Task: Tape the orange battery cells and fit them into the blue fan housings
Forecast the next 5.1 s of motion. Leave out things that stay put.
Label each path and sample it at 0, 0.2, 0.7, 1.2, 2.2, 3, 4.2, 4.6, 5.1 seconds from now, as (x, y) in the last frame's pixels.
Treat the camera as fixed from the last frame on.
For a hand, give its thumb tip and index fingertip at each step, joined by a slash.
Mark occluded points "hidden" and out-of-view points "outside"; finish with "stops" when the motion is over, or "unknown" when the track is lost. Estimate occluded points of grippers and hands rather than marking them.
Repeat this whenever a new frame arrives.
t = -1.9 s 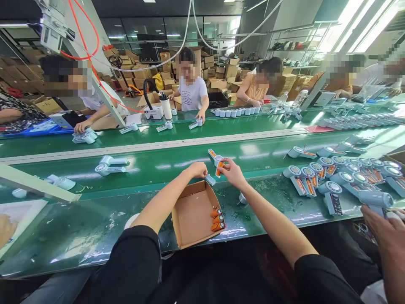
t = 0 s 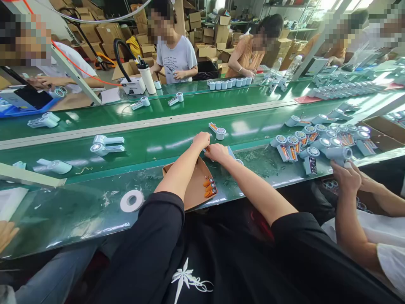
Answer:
white tape roll: (132, 201) (132, 201) (132, 201) (135, 205) (164, 192) (185, 200) (190, 195) (203, 207) (125, 201)
orange battery cell: (208, 182) (208, 182) (208, 182) (208, 182) (207, 184) (206, 182) (203, 184) (216, 168) (262, 171)
light blue fan housing: hidden hidden (205, 145) (203, 134) (229, 130) stops
left hand: (211, 144)/(208, 143) (212, 144)/(208, 142) (196, 145)/(197, 140) (136, 214)/(135, 205) (163, 203)/(167, 192) (183, 209)/(188, 204) (191, 201)/(193, 201) (206, 214)/(204, 206) (167, 187)/(162, 178)
right hand: (207, 153)/(208, 153) (206, 154)/(206, 152) (207, 155)/(207, 153) (204, 143)/(204, 141) (206, 185)/(208, 184) (203, 184)/(198, 180) (199, 185)/(197, 179) (220, 163)/(223, 157) (264, 170)/(271, 166)

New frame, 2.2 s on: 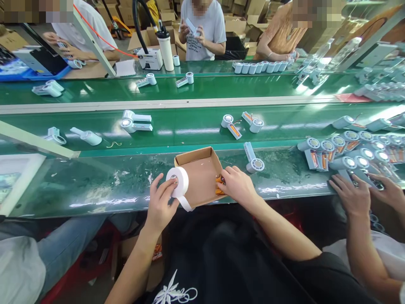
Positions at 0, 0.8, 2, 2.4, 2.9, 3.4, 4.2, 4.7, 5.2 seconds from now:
white tape roll: (177, 182) (197, 193) (203, 189) (216, 205) (135, 183) stops
orange battery cell: (220, 179) (224, 179) (220, 181) (237, 165) (291, 176) (315, 181) (261, 154) (263, 162) (261, 166)
light blue fan housing: (253, 160) (253, 160) (253, 160) (253, 160) (253, 160) (231, 143) (206, 125) (213, 137) (217, 138)
left hand: (174, 192)/(180, 183) (194, 202)/(199, 198) (204, 196)/(205, 196) (218, 211)/(217, 204) (179, 176)/(175, 166) unknown
right hand: (219, 180)/(221, 179) (221, 182)/(214, 175) (216, 181)/(212, 174) (245, 161)/(247, 154) (294, 177)/(301, 173) (316, 182)/(321, 181) (255, 156)/(253, 147) (258, 163)/(257, 156) (257, 167)/(255, 159)

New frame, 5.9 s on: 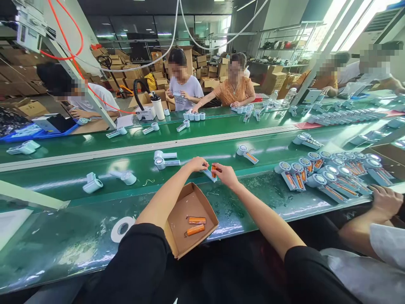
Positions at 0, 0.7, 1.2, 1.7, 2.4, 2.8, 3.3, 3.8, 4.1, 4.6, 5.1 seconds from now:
white tape roll: (123, 230) (123, 230) (123, 230) (141, 228) (146, 229) (168, 230) (175, 233) (175, 225) (180, 225) (132, 228) (130, 227)
orange battery cell: (214, 171) (211, 171) (229, 167) (247, 162) stops
orange battery cell: (197, 220) (197, 220) (197, 220) (197, 220) (197, 220) (195, 223) (190, 210) (189, 216) (194, 204) (263, 187) (268, 197)
light blue fan housing: (207, 171) (209, 168) (214, 165) (242, 160) stops
light blue fan housing: (165, 163) (165, 163) (165, 163) (165, 163) (165, 163) (165, 163) (165, 163) (165, 163) (165, 163) (165, 163) (200, 153)
left hand: (207, 169)/(206, 168) (214, 164)/(211, 162) (154, 191)/(156, 188) (139, 245)/(141, 233) (148, 243)/(154, 228) (168, 244)/(173, 233) (170, 243)/(181, 236) (171, 236)/(182, 227) (193, 228)/(188, 222) (143, 221)/(138, 212) (198, 161)/(202, 157)
right hand: (211, 171)/(209, 166) (210, 174)/(210, 170) (216, 169)/(215, 168) (184, 199)/(182, 194) (178, 274)/(192, 276) (194, 223)/(195, 223) (187, 209)/(186, 203) (187, 221)/(189, 207) (191, 207)/(195, 199) (261, 186)/(269, 179) (268, 197)/(272, 189)

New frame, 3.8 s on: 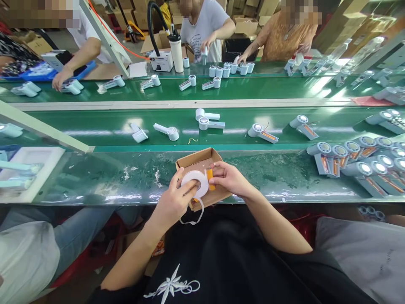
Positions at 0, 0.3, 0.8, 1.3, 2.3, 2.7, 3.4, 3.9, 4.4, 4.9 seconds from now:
white tape roll: (194, 184) (199, 185) (152, 179) (150, 178) (150, 178) (150, 178) (150, 178) (150, 178) (148, 180) (162, 180)
orange battery cell: (210, 178) (215, 168) (295, 166) (296, 177) (249, 135) (246, 140) (248, 142) (250, 144) (263, 139) (275, 134)
light blue fan housing: (209, 124) (209, 124) (209, 124) (221, 119) (236, 140) (238, 140) (242, 138) (245, 140) (246, 132) (267, 131)
left hand: (188, 192)/(199, 187) (210, 190)/(205, 184) (160, 175)/(155, 166) (218, 127)/(223, 123) (236, 140)/(234, 137) (241, 137)/(239, 134) (247, 135)/(244, 132) (239, 138)/(240, 128) (145, 190)/(149, 184) (164, 190)/(170, 185)
right hand: (207, 183)/(207, 171) (211, 171)/(214, 164) (296, 163)/(306, 156) (301, 175)/(307, 168) (249, 136)/(248, 129) (247, 142)/(243, 137) (245, 143)/(240, 140) (250, 143)/(248, 144) (241, 133)/(245, 126) (194, 235)/(205, 232)

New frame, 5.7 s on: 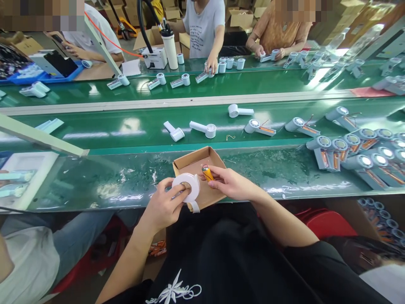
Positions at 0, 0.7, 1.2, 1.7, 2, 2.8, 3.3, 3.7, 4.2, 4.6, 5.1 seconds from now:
white tape roll: (185, 187) (195, 182) (143, 182) (143, 179) (143, 179) (143, 179) (143, 179) (143, 179) (143, 179) (144, 181) (171, 175)
orange battery cell: (208, 174) (217, 171) (283, 159) (277, 165) (275, 162) (259, 150) (251, 155) (249, 152) (259, 143) (268, 136) (278, 128)
light blue fan housing: (239, 111) (239, 111) (239, 111) (259, 103) (260, 105) (247, 154) (247, 152) (246, 152) (244, 153) (266, 120) (275, 122)
left hand: (179, 198)/(191, 191) (204, 189)/(204, 183) (159, 181)/(148, 168) (247, 113)/(241, 110) (252, 110)/(249, 104) (238, 153)/(238, 155) (244, 151)/(244, 152) (245, 148)/(246, 148) (247, 150)/(250, 148) (152, 180)/(151, 177) (172, 185)/(167, 179)
right hand: (205, 185)/(200, 179) (213, 171)/(213, 164) (284, 158)/(294, 153) (281, 162)/(286, 164) (285, 159)/(286, 161) (260, 153)/(262, 144) (254, 159)/(251, 153) (250, 160)/(248, 153) (247, 159)/(246, 159) (267, 126)/(270, 119) (194, 198)/(189, 185)

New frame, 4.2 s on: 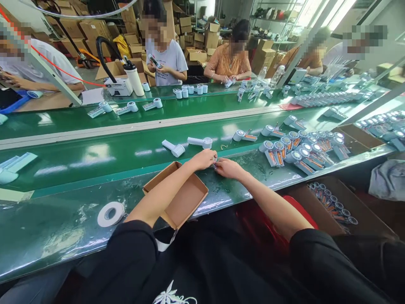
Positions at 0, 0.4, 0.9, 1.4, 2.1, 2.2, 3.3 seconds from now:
white tape roll: (111, 214) (113, 215) (142, 201) (111, 206) stops
orange battery cell: (227, 154) (232, 147) (239, 139) (239, 139) (239, 139) (239, 139) hidden
light blue fan housing: (215, 165) (228, 134) (235, 135) (235, 135) (235, 135) (235, 135) hidden
light blue fan housing: (202, 142) (202, 142) (202, 142) (202, 142) (232, 145) (237, 159) (235, 173)
light blue fan housing: (174, 148) (174, 148) (174, 148) (174, 148) (189, 144) (198, 142) (226, 176)
left hand: (215, 162)/(217, 160) (122, 211)/(122, 207) (144, 211)/(138, 205) (136, 209)/(131, 201) (196, 155)/(198, 147) (202, 156)/(205, 149) (173, 294)/(171, 282)
right hand: (217, 170)/(217, 170) (228, 139)/(230, 133) (166, 220)/(162, 207) (196, 207)/(194, 202) (232, 149)/(232, 147) (238, 163)/(239, 158) (178, 282)/(171, 284)

